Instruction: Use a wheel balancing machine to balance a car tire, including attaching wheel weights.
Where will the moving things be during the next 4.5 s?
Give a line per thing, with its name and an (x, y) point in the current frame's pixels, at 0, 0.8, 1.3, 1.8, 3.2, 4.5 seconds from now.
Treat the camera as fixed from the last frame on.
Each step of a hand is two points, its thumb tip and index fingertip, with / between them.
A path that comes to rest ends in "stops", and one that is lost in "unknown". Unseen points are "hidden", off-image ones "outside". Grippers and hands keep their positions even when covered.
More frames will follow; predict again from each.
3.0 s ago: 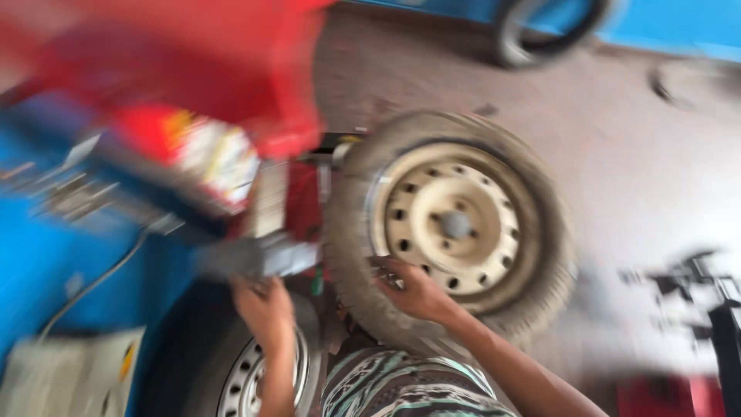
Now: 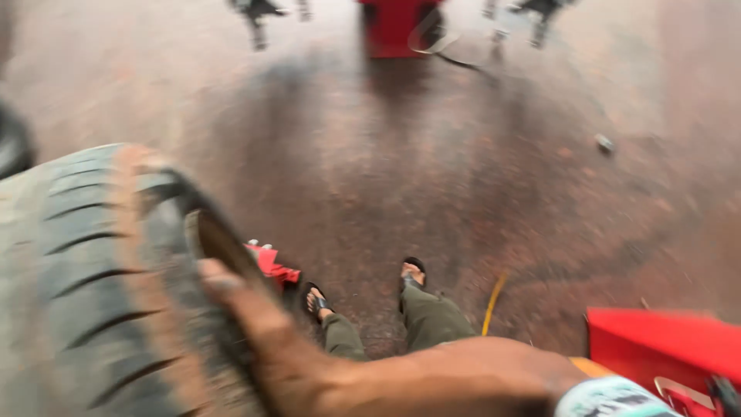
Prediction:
car tire on cream steel rim: (127, 295) (491, 165) (522, 122) (544, 91) (703, 98) outside
left hand: (246, 389)/(256, 371) (503, 143)/(476, 135) (518, 146)/(503, 125) (543, 100)/(538, 81) (686, 93)/(693, 88) outside
right hand: (279, 313)/(254, 317) (518, 169)/(539, 163) (515, 155)/(538, 144) (518, 136)/(543, 138) (698, 107)/(702, 128) outside

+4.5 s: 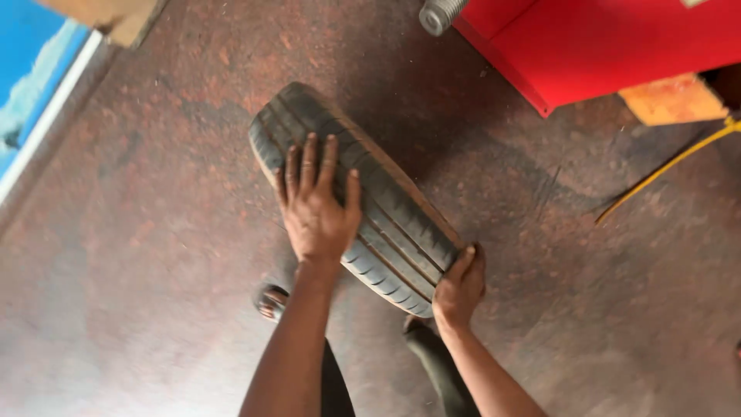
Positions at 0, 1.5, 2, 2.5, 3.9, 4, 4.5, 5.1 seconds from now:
car tire on cream steel rim: (357, 199) (409, 207) (352, 167) (282, 141) outside outside outside outside
round grey hub cap: hidden hidden hidden hidden hidden hidden (376, 97) outside
left hand: (353, 170)/(333, 136) (412, 187)/(421, 158) (392, 161)/(391, 147) (329, 126)/(320, 112) outside outside outside unknown
right hand: (464, 239)/(465, 226) (418, 243)/(422, 280) (294, 137)/(305, 199) (257, 196)/(260, 181) outside outside (419, 68)/(410, 90) unknown

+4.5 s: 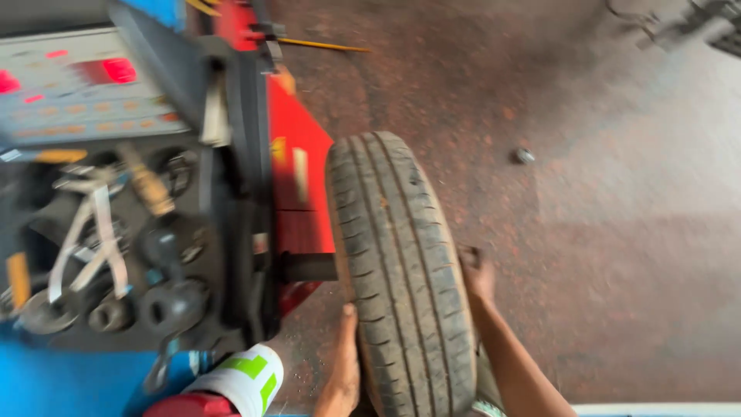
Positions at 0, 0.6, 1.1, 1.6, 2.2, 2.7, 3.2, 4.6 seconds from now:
car tire on cream steel rim: (401, 278) (337, 287) (360, 259) (351, 279) (353, 270) (359, 266) (369, 273) (354, 260)
metal centering cone: (110, 313) (110, 313) (107, 317) (179, 337) (499, 268) (460, 260) (407, 270) (412, 267)
round grey hub cap: (469, 257) (175, 220) (131, 225) stops
left hand: (343, 310)/(361, 304) (286, 311)/(313, 296) (326, 298)/(336, 279) (294, 298)/(324, 288) (260, 288)/(293, 285) (258, 269)/(283, 265) (274, 265)/(302, 262) (262, 266)/(262, 252)
right hand: (463, 253)/(468, 248) (124, 281)/(103, 227) (98, 347)/(98, 331) (152, 365)/(156, 332) (489, 268)/(501, 255) (458, 256)/(465, 250) (424, 269)/(442, 255) (432, 289)/(423, 269)

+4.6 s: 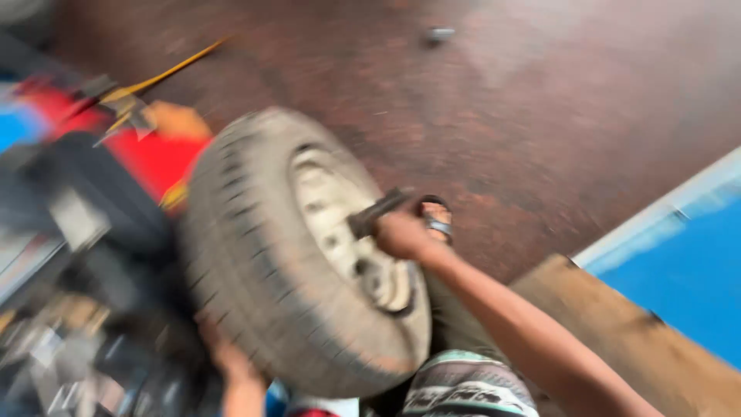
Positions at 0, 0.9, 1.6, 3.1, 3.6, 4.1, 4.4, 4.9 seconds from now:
car tire on cream steel rim: (307, 253) (290, 281) (267, 281) (260, 212) (252, 215) (247, 215) (243, 224) (246, 209)
metal centering cone: (360, 225) hidden (319, 252) hidden hidden hidden hidden hidden
black two-handled wing nut: hidden (170, 400) (429, 174) (369, 218) (375, 220) (388, 222) (370, 220) (388, 229)
left hand: (214, 317)/(217, 301) (259, 311)/(262, 282) (287, 274)/(182, 275) (289, 259)/(194, 250) (284, 247)/(192, 238) (279, 228)/(189, 217) (264, 204)/(185, 199) (269, 193)/(192, 185)
right hand: (384, 235)/(368, 222) (140, 391)/(134, 393) (436, 209)/(448, 205) (337, 173)/(358, 179) (393, 244)/(403, 245) (385, 211)/(378, 194) (371, 222)/(398, 230) (412, 240)/(408, 232)

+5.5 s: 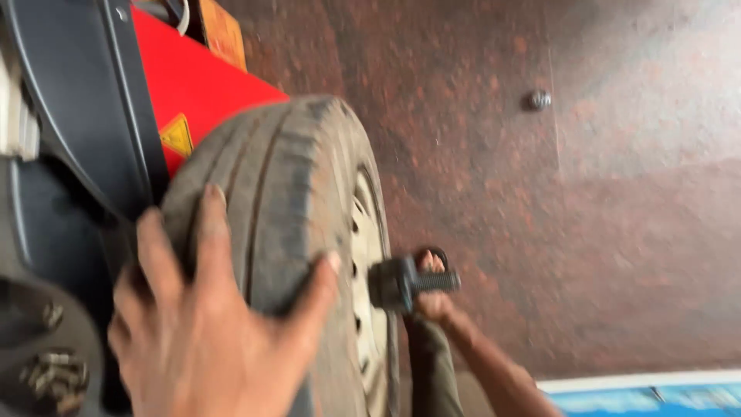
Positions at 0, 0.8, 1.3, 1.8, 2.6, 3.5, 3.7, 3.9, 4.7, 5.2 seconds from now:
car tire on cream steel rim: (284, 261) (280, 350) outside outside outside outside outside outside outside outside
black two-handled wing nut: (394, 284) (389, 278) (397, 262) (408, 257) hidden hidden hidden hidden hidden hidden
left hand: (320, 277)/(211, 196) (343, 303)/(226, 195) outside/(185, 364) outside outside outside outside outside outside outside
right hand: (405, 270)/(412, 264) (397, 307)/(397, 318) (404, 291)/(411, 284) (408, 292)/(418, 278) (481, 277)/(474, 277) outside outside outside outside outside

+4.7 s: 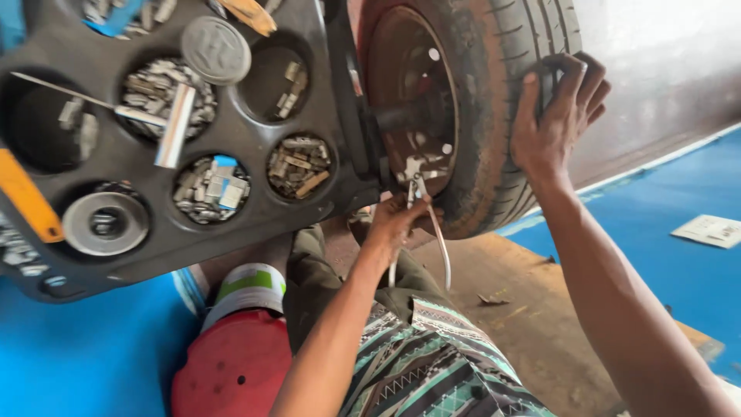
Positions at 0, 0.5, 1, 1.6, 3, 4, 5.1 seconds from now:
wheel weight pliers: (417, 203) (420, 204) (416, 204) (414, 203) (317, 232) (389, 209) (421, 205)
left hand: (427, 200)/(426, 202) (423, 192)/(429, 202) (418, 191)/(422, 202) (422, 192)/(422, 205) (324, 225)/(329, 229) (401, 206)/(403, 213) (430, 198)/(427, 203)
right hand: (529, 78)/(547, 69) (530, 86)/(550, 78) (529, 99)/(550, 92) (427, 244)/(437, 232) (391, 245)/(373, 243) (506, 201)/(541, 169) (533, 102)/(558, 62)

